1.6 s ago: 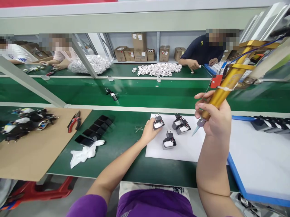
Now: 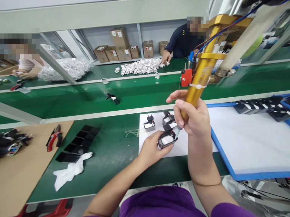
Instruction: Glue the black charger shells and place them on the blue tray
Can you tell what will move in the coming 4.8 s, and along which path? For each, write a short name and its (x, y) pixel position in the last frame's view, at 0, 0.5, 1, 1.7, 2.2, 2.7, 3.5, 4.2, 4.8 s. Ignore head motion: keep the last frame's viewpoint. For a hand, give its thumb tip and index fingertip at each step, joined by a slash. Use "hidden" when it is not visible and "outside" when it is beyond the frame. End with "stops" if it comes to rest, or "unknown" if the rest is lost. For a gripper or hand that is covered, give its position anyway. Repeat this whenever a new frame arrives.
gold glue dispenser: (198, 84) (198, 84) (198, 83) (201, 81) (203, 80) (202, 79) (202, 81) (200, 84) (198, 87)
black charger shell: (167, 139) (168, 140) (178, 138) (174, 138) (182, 132) stops
black charger shell: (114, 99) (114, 99) (114, 99) (114, 99) (114, 99) (144, 96) (137, 105) (142, 160) (170, 160)
left hand: (171, 145)/(168, 136) (172, 146)/(167, 136) (180, 143)/(176, 133) (175, 144)/(173, 134) (183, 137)/(179, 127) (149, 102)/(139, 95) (143, 114)/(138, 101) (150, 160)/(148, 151) (171, 150)/(166, 139)
right hand: (177, 101)/(173, 98) (180, 96)/(176, 99) (181, 93)/(175, 93) (188, 90)/(180, 90) (188, 89)/(184, 89) (188, 89)/(183, 89) (185, 91)/(183, 90) (181, 96)/(179, 94) (178, 100)/(171, 102)

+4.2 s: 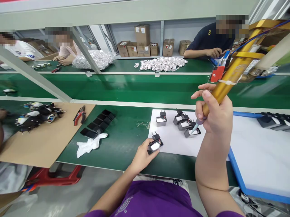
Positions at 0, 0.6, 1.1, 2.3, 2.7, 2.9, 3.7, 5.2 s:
gold glue dispenser: (228, 81) (239, 81) (240, 80) (236, 79) (236, 79) (232, 79) (229, 77) hidden
black charger shell: (161, 120) (161, 120) (161, 120) (161, 120) (161, 120) (161, 120) (159, 119) (173, 114)
black charger shell: (155, 145) (185, 140) (184, 139) (179, 137) (195, 146) (197, 141) (195, 140) (195, 140)
left hand: (157, 151)/(156, 142) (180, 145)/(177, 133) (180, 144)/(176, 133) (181, 143)/(179, 133) (193, 152)/(194, 141) (200, 147)/(198, 136) (162, 123)/(161, 117) (151, 127)/(150, 128)
right hand: (204, 91)/(201, 89) (202, 94)/(192, 96) (202, 93)/(194, 98) (211, 90)/(199, 91) (213, 87)/(204, 90) (211, 88)/(203, 91) (208, 88)/(204, 90) unknown

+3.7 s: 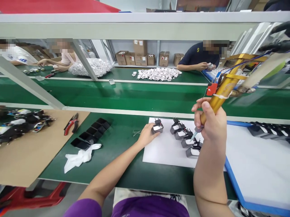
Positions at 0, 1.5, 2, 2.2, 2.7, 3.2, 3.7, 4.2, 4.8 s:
gold glue dispenser: (222, 95) hidden hidden hidden (226, 93) (234, 93) (250, 97) (258, 94) (258, 94)
black charger shell: (157, 128) (170, 122) stops
black charger shell: (193, 152) (193, 152) (193, 152) (193, 152) (193, 152) (193, 152) (193, 152) (196, 151) (197, 146)
left hand: (160, 133)/(158, 126) (149, 137)/(148, 137) (150, 137)/(147, 138) (150, 137)/(146, 138) (147, 130)/(144, 134) (147, 129)/(144, 134) (149, 130)/(148, 133) (171, 138)/(173, 132) (182, 137)/(181, 132)

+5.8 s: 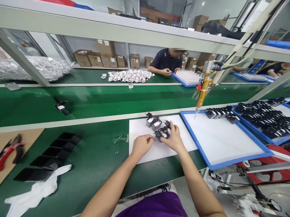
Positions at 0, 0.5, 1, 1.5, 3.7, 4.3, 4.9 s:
black charger shell: (150, 121) (150, 121) (150, 121) (150, 121) (151, 128) stops
black charger shell: (162, 133) (190, 138) (225, 117) (227, 117) hidden hidden hidden
black charger shell: (158, 134) (184, 143) (219, 120) (221, 119) hidden hidden hidden
black charger shell: (167, 131) (195, 136) (231, 115) (232, 115) hidden hidden hidden
black charger shell: (63, 108) (63, 108) (63, 108) (63, 108) (63, 108) (130, 113) (137, 135)
left hand: (150, 139)/(154, 139) (151, 137)/(152, 138) (151, 136)/(151, 137) (151, 137)/(151, 137) (130, 119)/(128, 117) (134, 119)/(127, 106) (140, 145)/(144, 133)
right hand: (162, 138)/(171, 121) (188, 146)/(192, 126) (224, 116)/(225, 114) (225, 116)/(229, 111) (152, 131)/(153, 120) (154, 132)/(153, 119) (155, 132)/(155, 119)

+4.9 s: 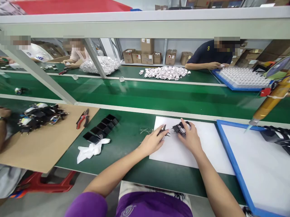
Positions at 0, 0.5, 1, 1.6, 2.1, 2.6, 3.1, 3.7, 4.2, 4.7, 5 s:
black charger shell: (177, 128) (177, 129) (176, 129) (176, 128) (176, 129) (176, 128) (176, 129) (186, 121) (288, 147) (281, 143) (275, 142)
black charger shell: (182, 129) (182, 129) (182, 130) (182, 130) (182, 130) (182, 130) (181, 130) (189, 126) (287, 155) (288, 148) (284, 147)
black charger shell: (163, 132) (158, 135) (156, 134) (153, 132) (153, 133) (150, 134) (149, 134) (165, 138) (164, 139) (164, 139) (165, 144)
left hand: (162, 141)/(168, 130) (162, 140)/(162, 133) (161, 137)/(161, 130) (151, 127)/(157, 131) (151, 128)/(156, 134) (148, 129)/(156, 136) (148, 129)/(156, 136) (165, 142)/(161, 139) (164, 142)/(160, 138) (165, 145)/(163, 139) (167, 150)/(163, 143)
right hand: (180, 133)/(182, 119) (180, 133)/(182, 119) (180, 133)/(182, 120) (180, 133)/(181, 120) (180, 133)/(181, 120) (180, 133)/(181, 120) (180, 133)/(181, 120) (183, 128)/(187, 113) (278, 143)/(277, 138) (274, 138)/(287, 141) (259, 141)/(289, 139)

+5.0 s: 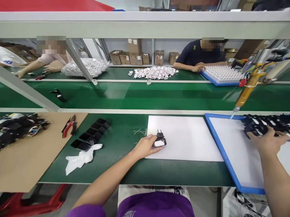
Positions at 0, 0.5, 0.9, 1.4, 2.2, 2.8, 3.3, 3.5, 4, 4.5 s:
gold glue dispenser: (248, 89) (248, 89) (226, 92) (220, 95) (221, 94) (223, 94) (223, 95) (222, 96) (220, 93) (216, 91)
black charger shell: (159, 142) (159, 140) (160, 141) (176, 145) (180, 143) (192, 145) (195, 146) (195, 146) (172, 139) (156, 138)
left hand: (162, 148)/(158, 141) (162, 146)/(159, 138) (162, 147)/(160, 139) (178, 151)/(176, 140) (182, 150)/(181, 138) (194, 151)/(189, 141) (199, 152)/(191, 143) (198, 152)/(191, 143) (169, 145)/(171, 135) (155, 143)/(156, 135)
right hand: (241, 129)/(263, 124) (246, 105)/(248, 100) (215, 100)/(212, 97) (205, 101)/(195, 104) (205, 99)/(195, 101) (206, 100)/(196, 103) (212, 102)/(200, 111) (213, 102)/(197, 106) (213, 98)/(199, 101) (208, 95)/(199, 99)

